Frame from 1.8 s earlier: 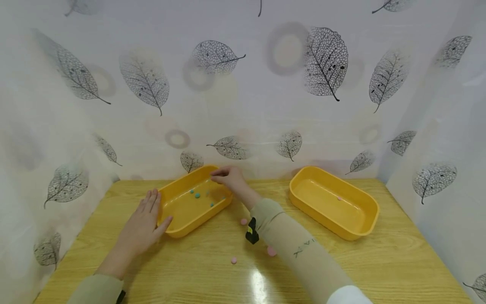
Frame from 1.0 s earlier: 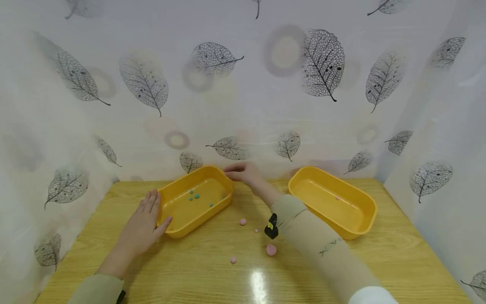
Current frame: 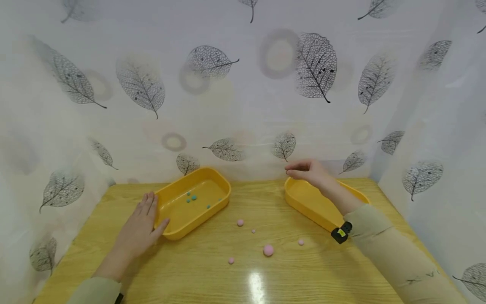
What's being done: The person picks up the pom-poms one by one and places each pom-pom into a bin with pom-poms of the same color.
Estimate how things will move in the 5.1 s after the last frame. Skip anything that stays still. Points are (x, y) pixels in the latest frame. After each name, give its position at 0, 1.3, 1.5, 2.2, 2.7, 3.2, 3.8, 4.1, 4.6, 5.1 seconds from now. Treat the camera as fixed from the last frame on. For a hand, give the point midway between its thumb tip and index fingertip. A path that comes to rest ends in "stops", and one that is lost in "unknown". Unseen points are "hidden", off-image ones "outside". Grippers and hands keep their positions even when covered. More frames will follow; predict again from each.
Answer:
right hand: (286, 171) (350, 198) (349, 201) unknown

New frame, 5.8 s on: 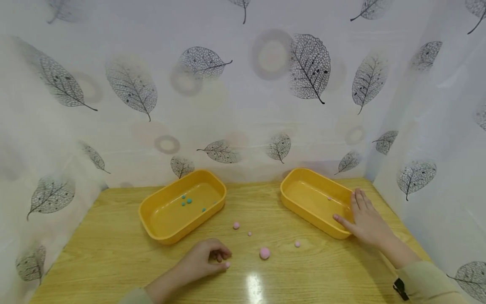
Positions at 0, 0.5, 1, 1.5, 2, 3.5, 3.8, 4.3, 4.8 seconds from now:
small pink pom-pom: (227, 264) (227, 264) (228, 263) (231, 252) (243, 244) (272, 217) (277, 206) (286, 196) (293, 190)
left hand: (230, 262) (231, 263) (231, 265) (234, 254) (245, 246) (274, 217) (279, 207) (288, 196) (295, 191)

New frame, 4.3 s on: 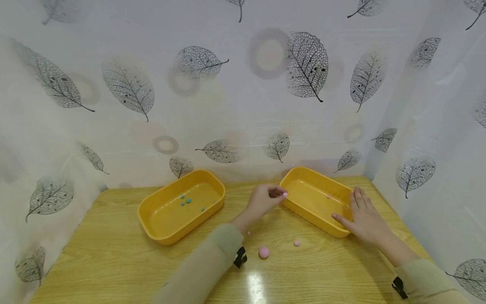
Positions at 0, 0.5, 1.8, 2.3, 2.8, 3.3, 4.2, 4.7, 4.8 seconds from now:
small pink pom-pom: (285, 195) (292, 190) (297, 181) hidden hidden hidden hidden hidden hidden
left hand: (287, 195) (294, 190) (299, 182) (297, 181) (285, 181) (277, 188) (257, 209) (251, 215) (249, 216)

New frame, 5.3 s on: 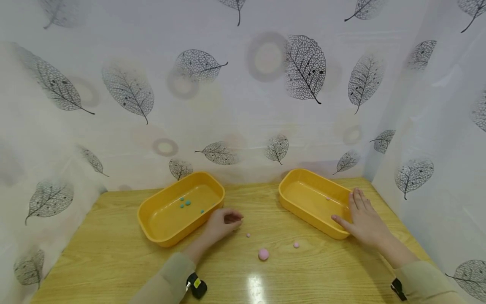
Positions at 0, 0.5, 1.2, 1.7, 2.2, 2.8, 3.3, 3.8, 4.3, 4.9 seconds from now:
medium pink pom-pom: hidden (235, 228) (236, 224) (238, 223) (240, 219) (251, 212) (261, 205) (272, 193) (283, 191) (289, 187)
left hand: (242, 222) (239, 225) (239, 224) (240, 223) (241, 220) (253, 213) (263, 205) (274, 193) (285, 191) (291, 186)

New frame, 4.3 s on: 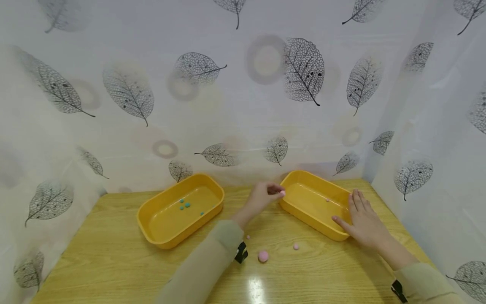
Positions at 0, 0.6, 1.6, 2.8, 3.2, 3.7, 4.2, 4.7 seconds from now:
medium pink pom-pom: (283, 193) (289, 189) (301, 186) hidden hidden hidden hidden hidden
left hand: (285, 192) (291, 188) (303, 186) (297, 184) (294, 185) (287, 187) (276, 196) (265, 211)

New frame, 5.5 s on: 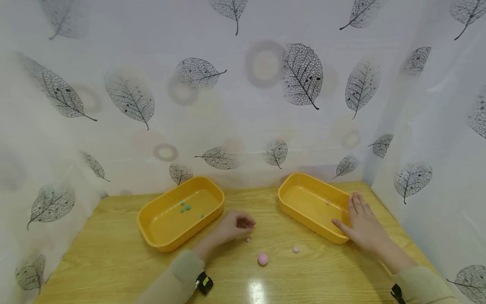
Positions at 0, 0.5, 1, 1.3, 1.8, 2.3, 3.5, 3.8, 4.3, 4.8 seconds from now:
tiny pink pom-pom: (248, 240) (248, 240) (248, 240) (248, 240) (248, 239) (249, 239) (256, 228) (262, 221) (270, 215) (278, 209)
left hand: (253, 229) (250, 235) (249, 239) (249, 240) (249, 241) (250, 241) (258, 228) (263, 222) (272, 215) (279, 209)

